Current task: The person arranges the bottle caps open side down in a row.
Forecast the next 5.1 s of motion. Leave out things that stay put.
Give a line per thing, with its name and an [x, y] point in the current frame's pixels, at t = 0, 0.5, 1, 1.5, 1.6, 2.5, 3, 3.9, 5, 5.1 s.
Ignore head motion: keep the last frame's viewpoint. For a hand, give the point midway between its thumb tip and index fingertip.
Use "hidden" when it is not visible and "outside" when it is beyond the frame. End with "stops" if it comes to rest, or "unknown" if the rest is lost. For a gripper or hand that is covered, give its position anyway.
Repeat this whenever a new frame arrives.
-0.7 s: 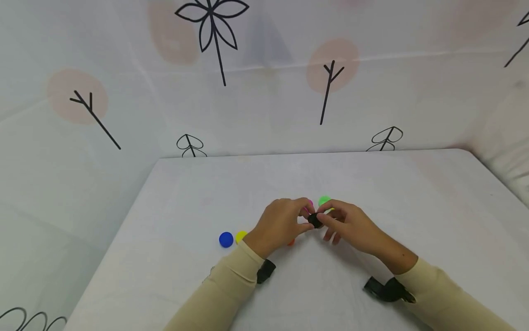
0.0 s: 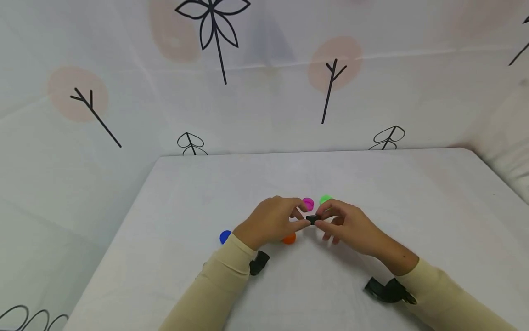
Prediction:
black bottle cap: [313, 219] [310, 223] [308, 229] [306, 235] stops
left hand: [315, 221] [315, 228] [312, 234] [310, 239] [309, 240] [309, 239] [309, 239] [314, 211] stops
right hand: [324, 223] [321, 229] [319, 234] [317, 238] [316, 239] [318, 239] [318, 238] [323, 214] [317, 212] [318, 213]

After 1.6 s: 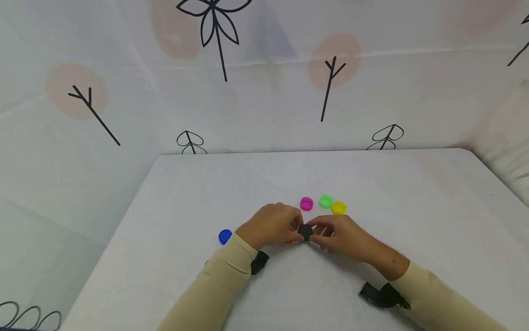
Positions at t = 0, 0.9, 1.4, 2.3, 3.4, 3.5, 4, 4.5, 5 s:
magenta bottle cap: [307, 203] [307, 203] [307, 203] [307, 203] [306, 206] [307, 207] [307, 209] [307, 197] [309, 192]
left hand: [309, 237] [309, 236] [309, 236] [313, 208] [314, 209] [315, 211] [316, 212] [315, 196] [318, 193]
right hand: [316, 235] [318, 235] [318, 235] [322, 211] [317, 209] [318, 210] [317, 210] [313, 201] [317, 197]

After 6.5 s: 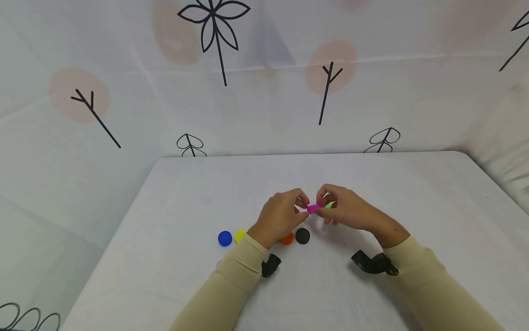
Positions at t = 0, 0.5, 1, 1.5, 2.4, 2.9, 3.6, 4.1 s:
magenta bottle cap: [313, 209] [318, 218] [319, 223] [319, 229] [318, 234] [322, 236] stops
left hand: [316, 210] [320, 217] [324, 228] [324, 234] [322, 236] [322, 236] [335, 221] [334, 222]
right hand: [323, 209] [328, 219] [330, 225] [329, 234] [329, 238] [334, 235] [346, 211] [344, 218]

